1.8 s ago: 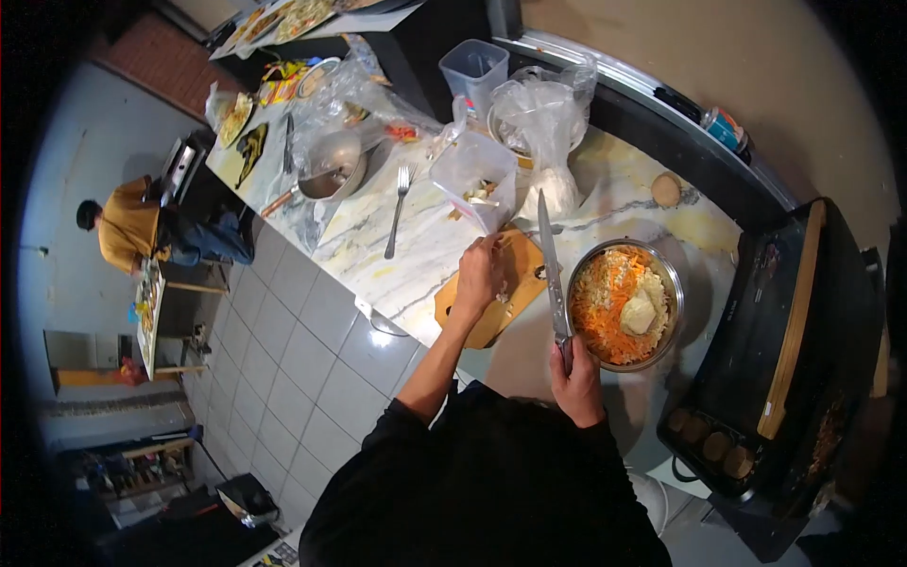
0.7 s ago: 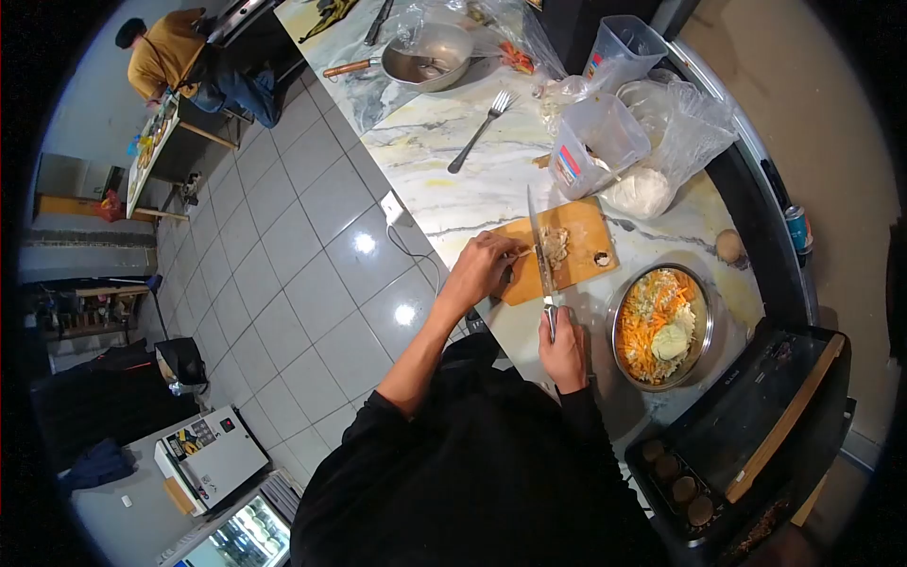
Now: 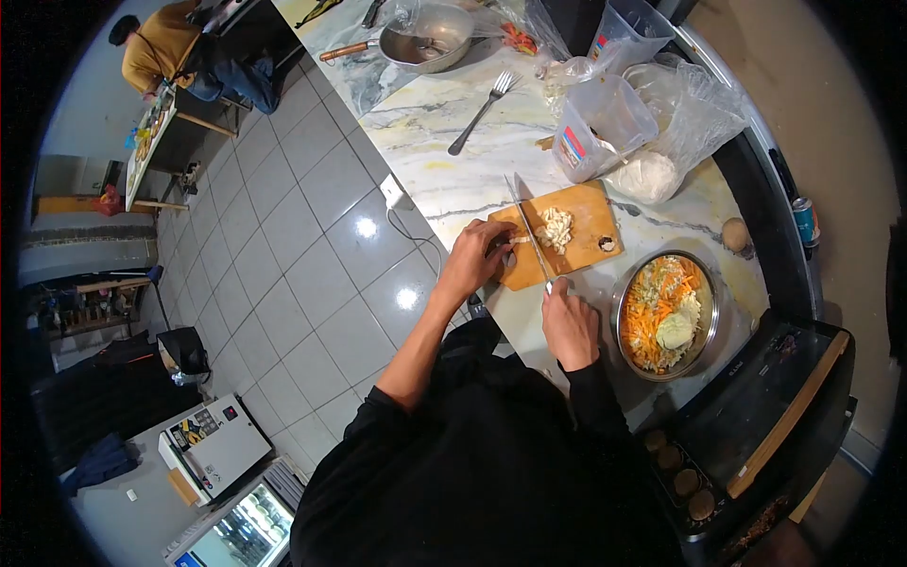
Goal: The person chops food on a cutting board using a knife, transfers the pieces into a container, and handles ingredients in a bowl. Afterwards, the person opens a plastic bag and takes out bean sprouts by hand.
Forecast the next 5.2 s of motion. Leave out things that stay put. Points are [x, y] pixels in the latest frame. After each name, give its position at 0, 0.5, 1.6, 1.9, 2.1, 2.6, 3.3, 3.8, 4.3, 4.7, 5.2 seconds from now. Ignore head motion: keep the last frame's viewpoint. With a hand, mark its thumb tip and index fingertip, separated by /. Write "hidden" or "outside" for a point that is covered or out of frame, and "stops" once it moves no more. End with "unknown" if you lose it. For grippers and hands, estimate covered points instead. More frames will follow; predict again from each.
long kitchen knife: [534, 242] [537, 250] [536, 251] [533, 251] [535, 251] [538, 257] [532, 250] [535, 253] [528, 255] [527, 263] [531, 271]
left hand: [507, 250]/[512, 228] [507, 245]/[510, 226] [515, 250]/[513, 227] [513, 251]/[513, 227] [509, 249]/[511, 228] [514, 252]/[513, 231] [509, 245]/[512, 227] [507, 252]/[506, 235] [512, 276]/[516, 247] [507, 285]/[516, 256] [502, 286]/[521, 256]
right hand: [548, 296]/[561, 293] [552, 307]/[567, 304] [558, 304]/[564, 306] [550, 304]/[557, 306] [552, 300]/[561, 301] [551, 310]/[564, 309] [553, 307]/[557, 306] [542, 310]/[559, 308] [540, 319]/[543, 272] [542, 324]/[539, 274] [555, 334]/[546, 283]

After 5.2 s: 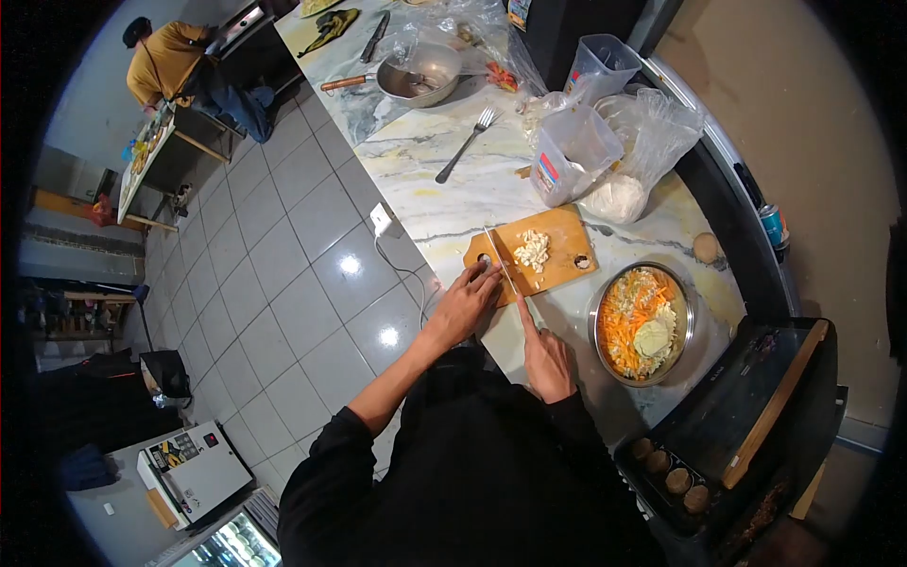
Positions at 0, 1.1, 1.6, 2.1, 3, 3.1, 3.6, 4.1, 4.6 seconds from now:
long kitchen knife: [512, 286] [529, 300] [523, 296] [526, 301] [516, 297] [515, 298] [526, 296] [516, 304] [516, 306]
left hand: [485, 302]/[502, 273] [484, 301]/[501, 272] [490, 301]/[501, 275] [487, 301]/[502, 271] [493, 300]/[498, 274] [493, 301]/[499, 273] [489, 284]/[491, 263] [487, 276]/[486, 251] [479, 289]/[490, 262]
right hand: [537, 345]/[526, 296] [546, 356]/[539, 311] [535, 348]/[534, 304] [545, 366]/[540, 313] [527, 348]/[530, 305] [526, 353]/[530, 306] [533, 346]/[539, 306] [524, 350]/[528, 314] [521, 351]/[531, 312]

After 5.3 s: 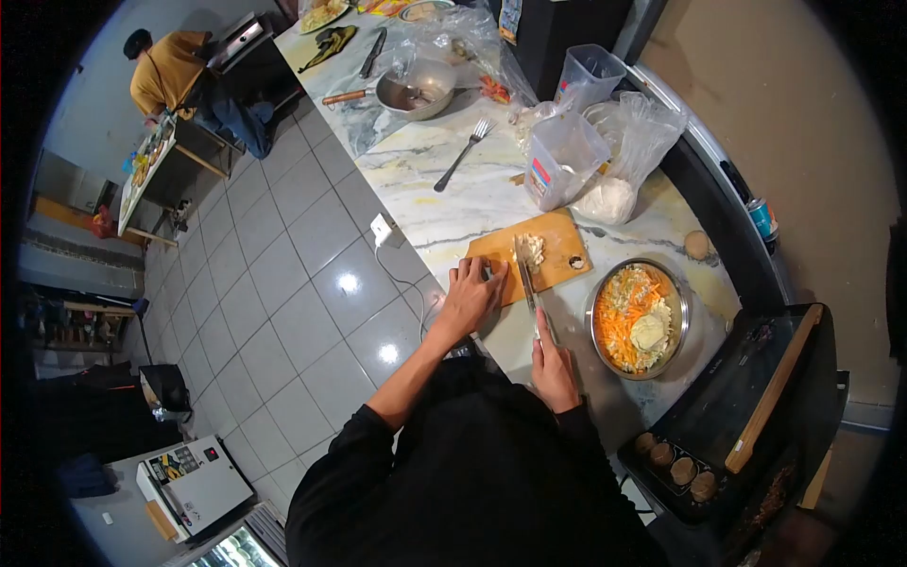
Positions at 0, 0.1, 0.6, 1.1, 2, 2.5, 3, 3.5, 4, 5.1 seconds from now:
long kitchen knife: [531, 299] [537, 296] [550, 295] [557, 280] [521, 281] [518, 270] stops
garlic clove: hidden hidden hidden [583, 176] [486, 263] [505, 260] [497, 261] [496, 254] [503, 268] [503, 265]
left hand: [495, 291]/[506, 267] [501, 282]/[510, 262] [529, 231]/[524, 225] [574, 178]/[581, 169] [486, 261]/[486, 259] [493, 266]/[498, 260] [495, 265]/[500, 255] [485, 269]/[492, 257] [493, 274]/[500, 263] [493, 267]/[495, 256]
right hand: [535, 343]/[543, 306] [541, 344]/[550, 306] [551, 342]/[563, 304] [555, 333]/[568, 299] [524, 320]/[529, 317] [521, 309]/[529, 315] [523, 305]/[536, 309] stops

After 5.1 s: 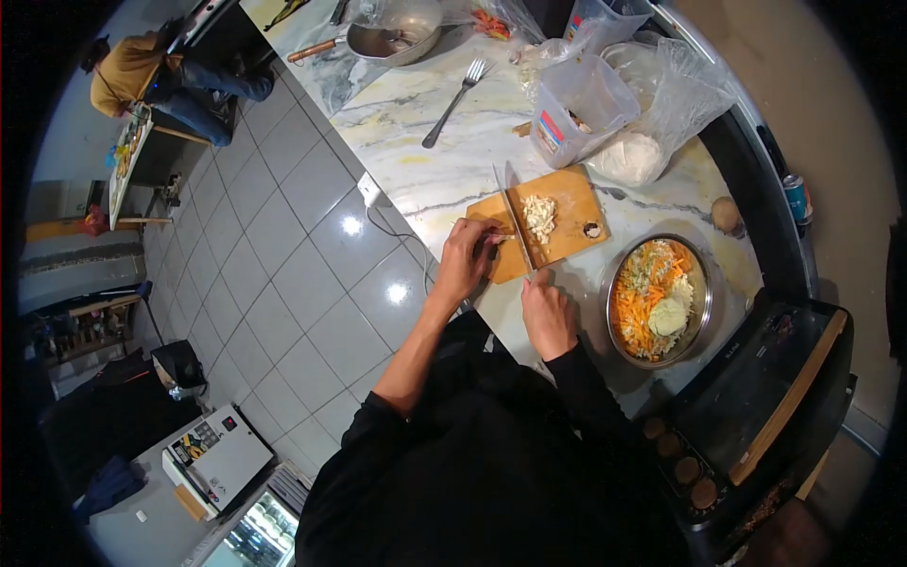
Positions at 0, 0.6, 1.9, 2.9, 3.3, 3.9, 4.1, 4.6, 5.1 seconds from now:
long kitchen knife: [519, 235] [516, 235] [513, 233] [511, 227] [513, 228] [507, 223] stops
left hand: [494, 240]/[497, 227] [490, 237]/[494, 224] [486, 237]/[495, 225] [493, 241]/[499, 227] [491, 241]/[496, 229] [493, 241]/[498, 227] [489, 240]/[493, 226] [487, 248]/[494, 236] [479, 253]/[496, 239]
right hand: [527, 282]/[543, 285] [525, 281]/[540, 284] [519, 277]/[534, 281] [515, 275]/[526, 277] [519, 271]/[532, 276] [510, 268]/[525, 273] [519, 268]/[533, 272] [514, 265]/[530, 270] [511, 263]/[528, 267]

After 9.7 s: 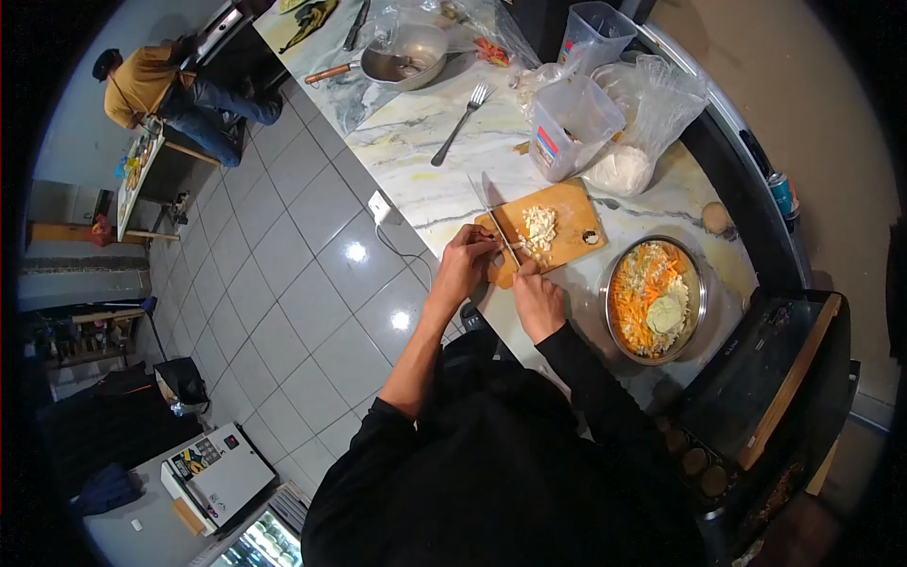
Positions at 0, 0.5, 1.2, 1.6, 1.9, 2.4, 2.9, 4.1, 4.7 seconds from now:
long kitchen knife: [503, 235] [505, 236] [502, 234] [503, 236] [503, 234] [524, 245] [531, 253] [508, 243] [546, 250]
right hand: [524, 278]/[530, 282] [518, 271]/[528, 274] [518, 270]/[527, 276] [520, 274]/[527, 274] [525, 273]/[529, 275] [533, 288]/[548, 290] [540, 297]/[553, 300] [510, 287]/[525, 291] [553, 292]/[564, 297]

